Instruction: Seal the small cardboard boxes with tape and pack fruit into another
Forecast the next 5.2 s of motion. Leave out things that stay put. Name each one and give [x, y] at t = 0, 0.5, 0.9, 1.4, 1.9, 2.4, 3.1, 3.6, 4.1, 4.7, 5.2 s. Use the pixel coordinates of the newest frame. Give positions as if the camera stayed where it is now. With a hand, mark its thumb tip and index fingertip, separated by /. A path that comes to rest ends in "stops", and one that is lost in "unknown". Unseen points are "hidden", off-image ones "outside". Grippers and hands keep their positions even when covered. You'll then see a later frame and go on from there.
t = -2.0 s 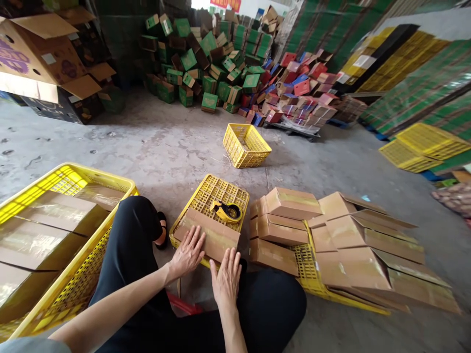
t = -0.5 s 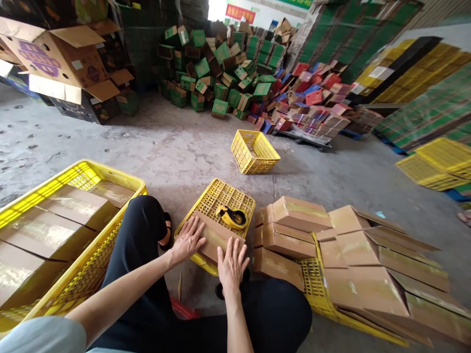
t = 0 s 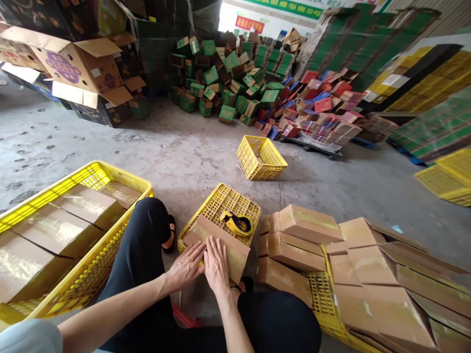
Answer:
left hand: [204, 265]/[208, 248] [201, 263]/[207, 256] [200, 250]/[201, 234] [214, 256]/[217, 239] [206, 271]/[214, 253] [207, 250]/[207, 232] [211, 243]/[210, 223] [207, 281]/[209, 256] [204, 252]/[205, 231] [213, 301]/[225, 276] [201, 280]/[206, 254]
right hand: [209, 252]/[209, 238] [194, 234]/[199, 222] [216, 255]/[221, 240] [223, 261]/[231, 249] [209, 276]/[213, 256] [217, 258]/[220, 245] [226, 244]/[235, 232] [189, 237]/[191, 222] [203, 240]/[206, 227] [240, 257]/[251, 251] [220, 273]/[233, 262]

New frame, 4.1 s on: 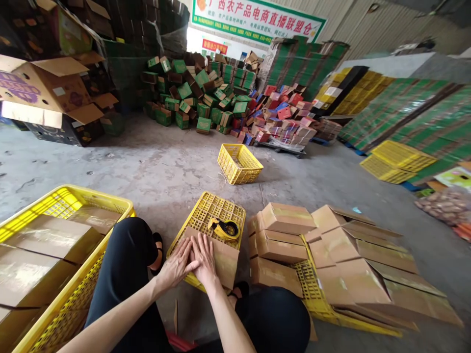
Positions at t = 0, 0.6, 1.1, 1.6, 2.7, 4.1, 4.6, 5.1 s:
left hand: [195, 263]/[193, 240] [208, 311]/[217, 283] [194, 292]/[196, 265] [192, 272]/[191, 250] [212, 262]/[211, 245] [191, 269]/[185, 248] [198, 279]/[193, 255] [208, 259]/[206, 240]
right hand: [192, 251]/[194, 236] [229, 260]/[239, 252] [213, 281]/[224, 267] [210, 284]/[219, 268] [190, 266]/[195, 248] [215, 280]/[228, 269] [209, 283]/[220, 269] [216, 259]/[222, 246]

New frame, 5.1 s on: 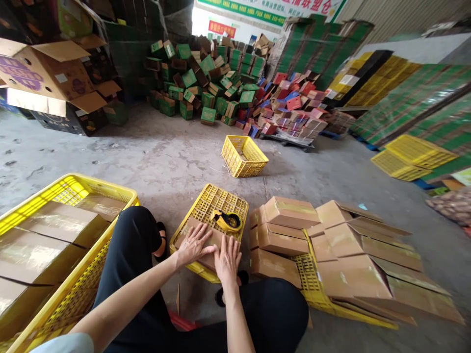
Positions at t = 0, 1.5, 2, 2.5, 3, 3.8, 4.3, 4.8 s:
left hand: [211, 249]/[209, 231] [203, 262]/[199, 240] [200, 266]/[200, 246] [194, 252]/[185, 232] [217, 274]/[215, 250] [194, 242]/[193, 228] [213, 255]/[215, 237] unknown
right hand: [219, 249]/[225, 237] [205, 270]/[215, 255] [207, 275]/[213, 258] [218, 270]/[235, 263] [199, 266]/[203, 249] [227, 264]/[237, 254] [211, 253]/[216, 239] [229, 257]/[238, 253]

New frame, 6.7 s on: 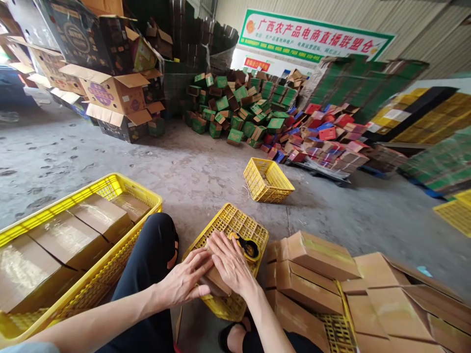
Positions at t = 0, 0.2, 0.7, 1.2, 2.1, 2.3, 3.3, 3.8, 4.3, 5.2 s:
left hand: [209, 291]/[217, 259] [208, 288]/[217, 260] [224, 278]/[225, 247] [210, 290]/[215, 251] [223, 301]/[226, 259] [218, 312]/[226, 269] [208, 305]/[217, 270] [210, 298]/[214, 259] [204, 284]/[207, 247] [213, 303]/[217, 257]
right hand: [214, 256]/[208, 239] [221, 248]/[217, 231] [220, 276]/[230, 250] [224, 276]/[244, 257] [229, 280]/[233, 261] [225, 273]/[231, 252] [212, 300]/[222, 281] [197, 292]/[211, 271] [193, 278]/[196, 250] [218, 256]/[221, 237]

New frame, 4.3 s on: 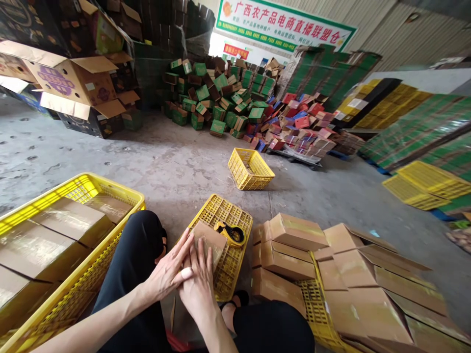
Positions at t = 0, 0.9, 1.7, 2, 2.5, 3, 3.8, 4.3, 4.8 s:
small taped brown cardboard box: [205, 250] [206, 253] [206, 256] [208, 256] [207, 255] [207, 255] [209, 254] [234, 253] [232, 258]
left hand: [191, 272]/[193, 237] [201, 288]/[203, 246] [199, 258]/[198, 232] [208, 263]/[208, 235] [210, 239]/[211, 222] [211, 246]/[210, 221] [191, 261]/[195, 242] [222, 267]/[224, 244] [223, 284]/[228, 258]
right hand: [181, 268]/[182, 241] [205, 244]/[207, 226] [204, 289]/[217, 269] [209, 274]/[221, 257] [221, 247]/[231, 237] [214, 249]/[230, 238] [204, 274]/[218, 258] [225, 273]/[241, 261] [219, 286]/[236, 274]

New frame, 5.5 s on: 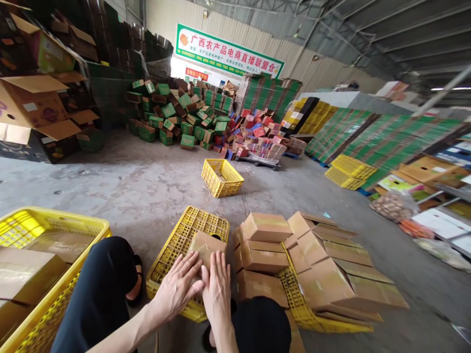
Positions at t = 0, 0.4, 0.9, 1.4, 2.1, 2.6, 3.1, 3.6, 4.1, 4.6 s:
left hand: [201, 283]/[203, 261] [205, 271]/[206, 247] [204, 266]/[206, 243] [208, 256]/[206, 234] [197, 274]/[193, 240] [193, 259]/[195, 238] [207, 283]/[207, 245] [212, 290]/[211, 252] [208, 292]/[211, 252] [198, 308]/[199, 261]
right hand: [203, 269]/[211, 252] [204, 268]/[207, 250] [201, 252]/[206, 238] [197, 268]/[204, 248] [195, 256]/[202, 242] [192, 264]/[192, 245] [204, 285]/[207, 262] [215, 268]/[219, 255] [203, 257]/[211, 244] [187, 254]/[198, 239]

